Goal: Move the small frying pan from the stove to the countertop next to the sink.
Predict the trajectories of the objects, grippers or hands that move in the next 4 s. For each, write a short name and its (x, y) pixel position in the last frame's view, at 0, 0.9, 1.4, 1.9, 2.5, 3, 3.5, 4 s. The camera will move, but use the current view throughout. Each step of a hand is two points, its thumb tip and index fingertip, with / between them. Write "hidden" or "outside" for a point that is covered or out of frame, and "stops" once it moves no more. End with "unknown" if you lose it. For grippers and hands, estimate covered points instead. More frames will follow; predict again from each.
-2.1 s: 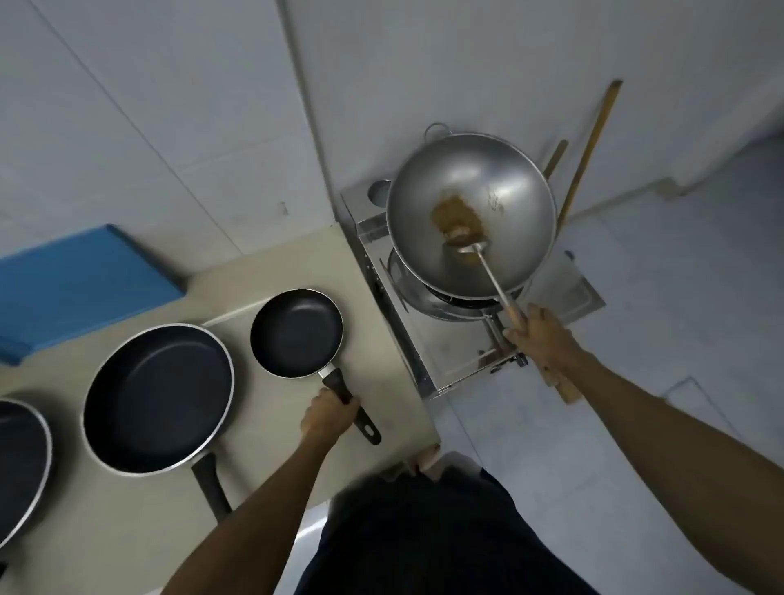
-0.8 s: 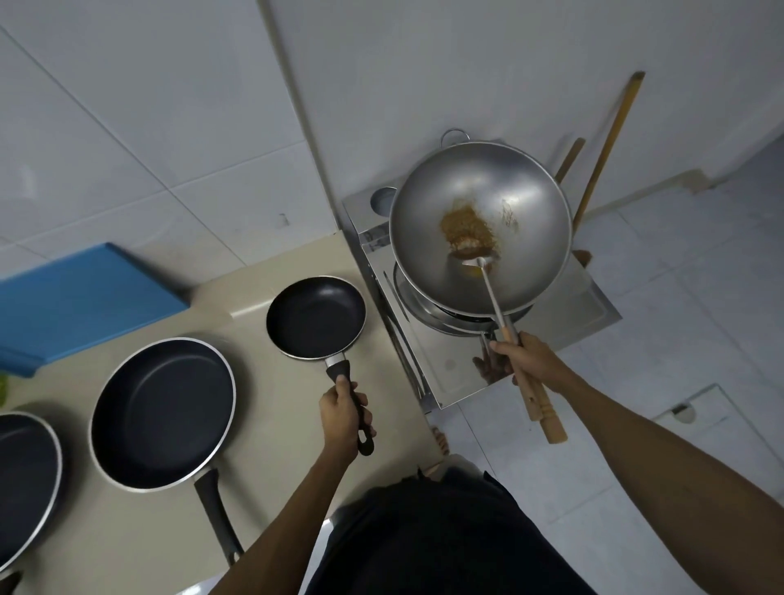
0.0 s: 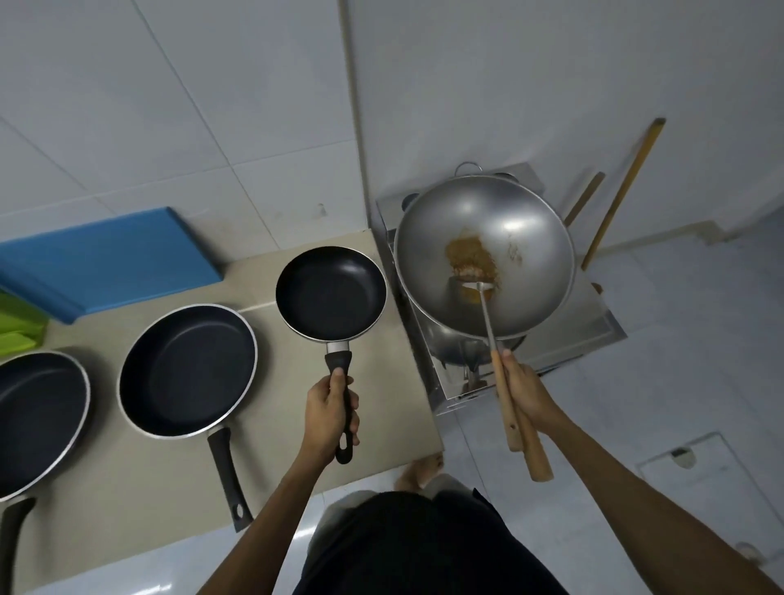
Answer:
small black frying pan: (331, 294) outside outside outside hidden hidden hidden outside
steel wok with spatula: (484, 256) (49, 394) outside outside outside outside outside outside
left hand: (338, 371)/(354, 384) outside outside outside outside unknown
right hand: (505, 350)/(494, 383) (178, 456)/(210, 497) outside outside outside outside outside outside

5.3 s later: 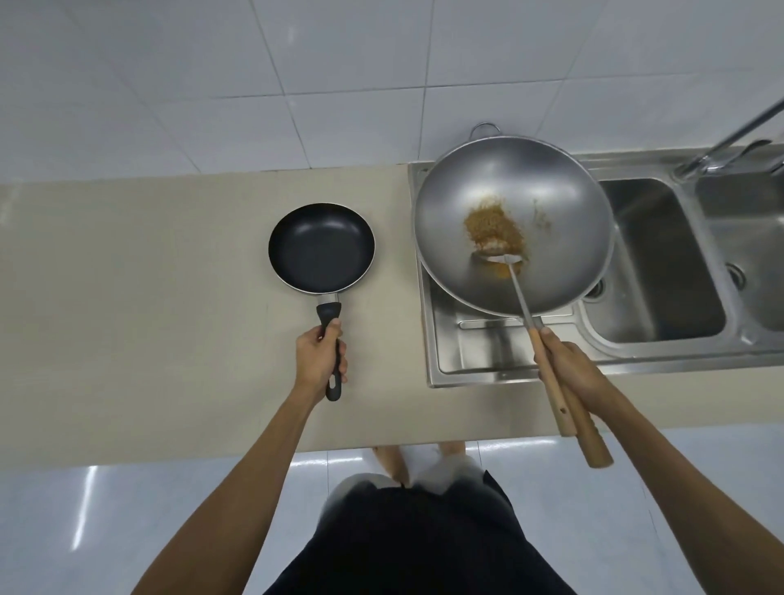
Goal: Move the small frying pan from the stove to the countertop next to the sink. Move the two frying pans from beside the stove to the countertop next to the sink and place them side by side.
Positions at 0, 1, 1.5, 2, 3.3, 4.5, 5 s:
left hand: (337, 321)/(341, 340) (331, 319)/(340, 336) (322, 334)/(314, 339) (436, 337)/(429, 329) outside outside outside
right hand: (544, 324)/(535, 367) (534, 334)/(521, 374) (542, 356)/(523, 385) (631, 384)/(605, 408) outside outside outside

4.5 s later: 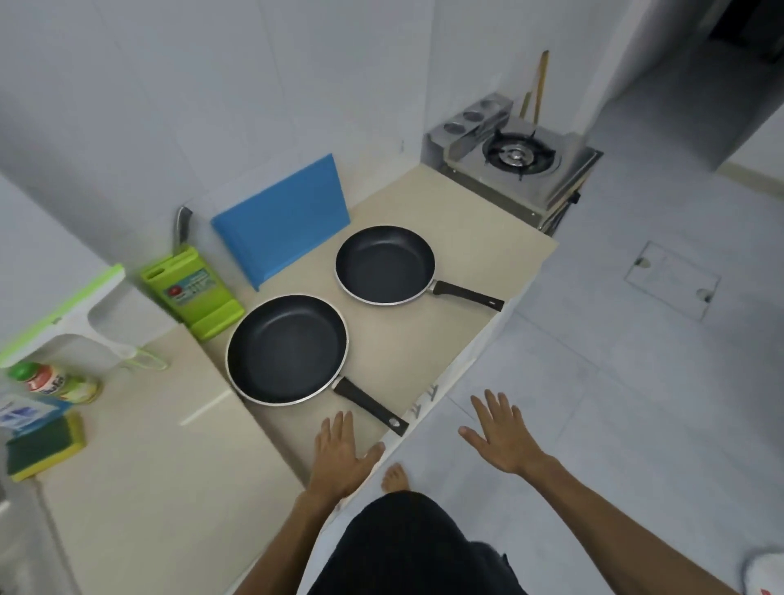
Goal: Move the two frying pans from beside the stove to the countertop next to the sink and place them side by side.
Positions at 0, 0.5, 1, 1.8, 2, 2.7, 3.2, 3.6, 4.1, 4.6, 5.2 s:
large black frying pan: (287, 350) (287, 350) (287, 350) (291, 340) (293, 334) (250, 393) outside outside hidden hidden hidden
large black frying pan: (385, 265) (385, 265) (385, 265) (386, 259) (385, 257) (354, 275) (200, 383) outside outside outside hidden
left hand: (378, 439)/(345, 409) (402, 388)/(360, 378) (394, 379)/(353, 385) (356, 375)/(370, 384) (357, 364)/(374, 372) (341, 437)/(362, 442) outside outside unknown
right hand: (463, 425)/(477, 393) (449, 336)/(449, 313) (463, 294)/(464, 280) (442, 285)/(450, 305) (439, 282)/(448, 302) (425, 301)/(439, 322) (310, 421)/(335, 441) outside outside outside unknown

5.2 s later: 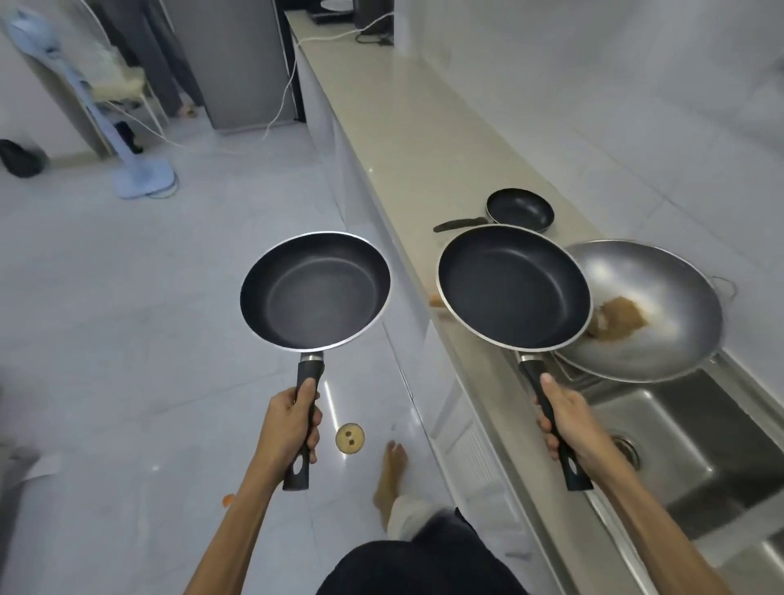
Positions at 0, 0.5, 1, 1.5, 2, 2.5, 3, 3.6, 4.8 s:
large black frying pan: (315, 291) (308, 174) (308, 111) (353, 90) (400, 94) (418, 104) (426, 105) (428, 108) (431, 110)
large black frying pan: (514, 287) (453, 184) (419, 134) (431, 128) (456, 138) (459, 142) (463, 145) stops
left hand: (311, 382)/(320, 404) (300, 236)/(304, 254) (286, 155)/(287, 170) (324, 123)/(322, 137) (363, 120)/(358, 131) (378, 123)/(370, 135) (387, 123)/(380, 133) (388, 126)/(381, 135) (393, 130)/(386, 138)
right hand: (540, 376)/(534, 407) (468, 244)/(462, 270) (414, 180)/(404, 199) (409, 166)/(395, 181) (421, 169)/(407, 178) (421, 168)/(406, 177) (427, 170)/(411, 179) (430, 172)/(413, 179) (432, 172)/(418, 184)

